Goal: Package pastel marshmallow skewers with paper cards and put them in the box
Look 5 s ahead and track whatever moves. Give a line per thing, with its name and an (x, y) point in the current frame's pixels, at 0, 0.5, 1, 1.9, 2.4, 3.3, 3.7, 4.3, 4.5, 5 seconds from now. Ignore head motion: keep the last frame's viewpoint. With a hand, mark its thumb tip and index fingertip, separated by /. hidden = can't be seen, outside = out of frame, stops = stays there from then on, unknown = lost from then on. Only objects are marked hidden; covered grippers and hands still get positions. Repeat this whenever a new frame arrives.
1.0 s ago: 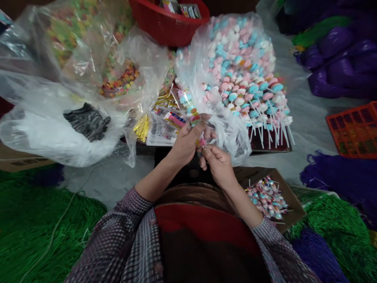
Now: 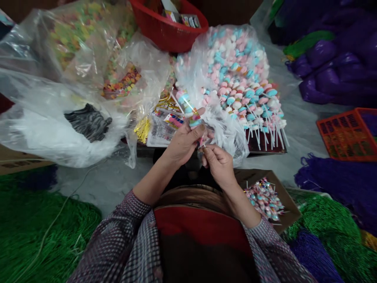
pastel marshmallow skewer: (190, 112) (194, 124) (202, 129) (197, 129) (199, 125) (201, 125) (202, 127) (199, 129) stops
printed clear candy wrapper: (190, 112) (194, 125) (201, 130) (196, 129) (198, 126) (200, 126) (201, 127) (198, 130) stops
left hand: (208, 120)/(206, 106) (202, 134)/(202, 144) (201, 139)/(194, 147) (198, 133)/(193, 142) (197, 131)/(194, 139) (190, 130)/(192, 128) (192, 130)/(192, 129) (197, 134)/(193, 141) stops
right hand: (205, 147)/(199, 152) (205, 147)/(203, 148) (206, 134)/(208, 116) (202, 127)/(199, 118) (207, 124)/(206, 109) (220, 112)/(219, 120) (214, 121)/(216, 128) (211, 128)/(204, 124) (212, 128)/(203, 123) (213, 130)/(202, 122)

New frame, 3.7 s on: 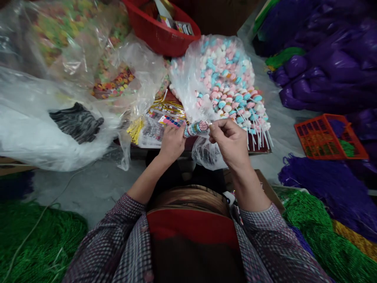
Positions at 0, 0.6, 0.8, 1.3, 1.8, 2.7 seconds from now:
left hand: (187, 133)/(186, 131) (192, 136)/(187, 143) (193, 136)/(188, 143) (194, 136)/(188, 143) (194, 136)/(189, 143) (198, 139)/(192, 147)
right hand: (208, 124)/(210, 130) (206, 130)/(199, 126) (206, 130)/(198, 125) (208, 131)/(197, 124) (207, 132)/(195, 126) (197, 133)/(192, 122)

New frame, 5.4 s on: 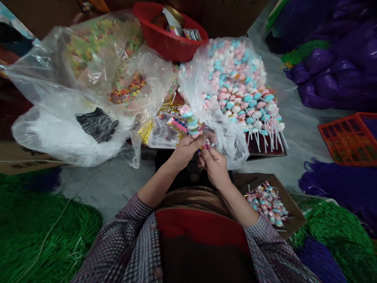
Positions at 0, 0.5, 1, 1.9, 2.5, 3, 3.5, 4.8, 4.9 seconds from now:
pastel marshmallow skewer: (191, 123) (196, 121) (204, 133) (208, 144) (207, 145) (206, 145) (185, 115) (220, 130) (219, 130)
printed clear candy wrapper: (193, 126) (197, 125) (203, 134) (205, 145) (204, 146) (204, 146) (187, 118) (218, 132) (218, 132)
left hand: (207, 135)/(213, 137) (207, 137)/(209, 139) (205, 141)/(202, 149) (207, 149)/(202, 151) stops
right hand: (202, 149)/(200, 159) (203, 150)/(199, 155) (213, 144)/(210, 139) (200, 150)/(201, 135) (204, 148)/(200, 138) (198, 149)/(195, 136) (197, 148)/(192, 144) (210, 134)/(206, 130) (210, 135)/(208, 129)

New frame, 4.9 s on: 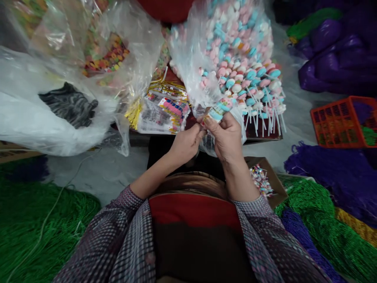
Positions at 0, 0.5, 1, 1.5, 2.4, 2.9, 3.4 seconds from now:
pastel marshmallow skewer: (218, 112) (192, 111) (146, 97) stops
printed clear candy wrapper: (216, 114) (190, 113) (147, 100) stops
left hand: (212, 131)/(203, 137) (187, 123)/(181, 130) (153, 110)/(157, 119) (149, 108)/(153, 118) stops
right hand: (208, 117)/(205, 110) (183, 116)/(187, 109) (181, 94)/(180, 94) (184, 90)/(181, 92) (179, 90)/(178, 95) (184, 91)/(179, 91) (177, 91)/(175, 92)

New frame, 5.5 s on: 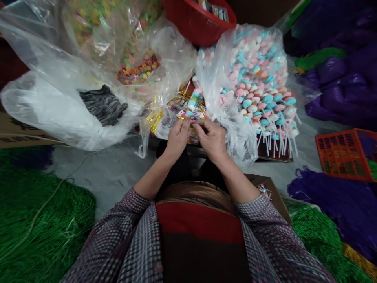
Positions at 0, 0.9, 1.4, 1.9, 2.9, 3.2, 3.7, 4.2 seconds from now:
pastel marshmallow skewer: (194, 102) (204, 110) (216, 116) (206, 110) (207, 152) (221, 111) (220, 151) (221, 133)
printed clear candy wrapper: (193, 105) (202, 112) (213, 119) (204, 113) (207, 149) (216, 114) (221, 148) (221, 137)
gold twist tie: (192, 123) (191, 121) (203, 134) (197, 124) hidden hidden hidden (220, 151)
left hand: (188, 117)/(187, 127) (195, 119)/(194, 133) (201, 130)/(201, 143) (198, 122)/(196, 130) (199, 125)/(210, 126) (198, 115)/(205, 123) (211, 128)/(215, 140) (224, 134)/(223, 131)
right hand: (194, 123)/(191, 127) (197, 126)/(199, 131) (201, 132)/(203, 136) (201, 125)/(199, 131) (204, 134)/(204, 136) (236, 105)/(229, 118) (231, 128)/(218, 135) (229, 149)/(220, 151)

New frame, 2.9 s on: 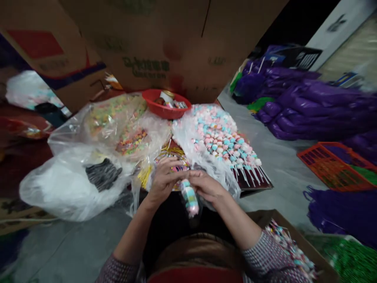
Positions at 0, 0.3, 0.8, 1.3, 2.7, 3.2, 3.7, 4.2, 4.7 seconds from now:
pastel marshmallow skewer: (189, 197) (188, 164) (196, 194) (193, 178) (227, 216) (238, 216) (276, 259) hidden hidden
printed clear candy wrapper: (188, 194) (185, 166) (196, 191) (194, 182) (228, 213) (238, 213) (275, 253) hidden hidden
left hand: (179, 175)/(187, 174) (173, 170)/(181, 173) (179, 179)/(190, 186) (193, 180)/(196, 176) (234, 224)/(221, 224) (229, 228)/(222, 222) (189, 181)/(187, 182) (173, 172)/(174, 173) (178, 170)/(175, 170)
right hand: (183, 182)/(184, 182) (195, 159)/(194, 167) (200, 173)/(193, 180) (202, 191)/(197, 194) (238, 210)/(224, 206) (243, 199)/(230, 197) (270, 240)/(265, 243) (268, 229)/(265, 217) (248, 220)/(241, 215)

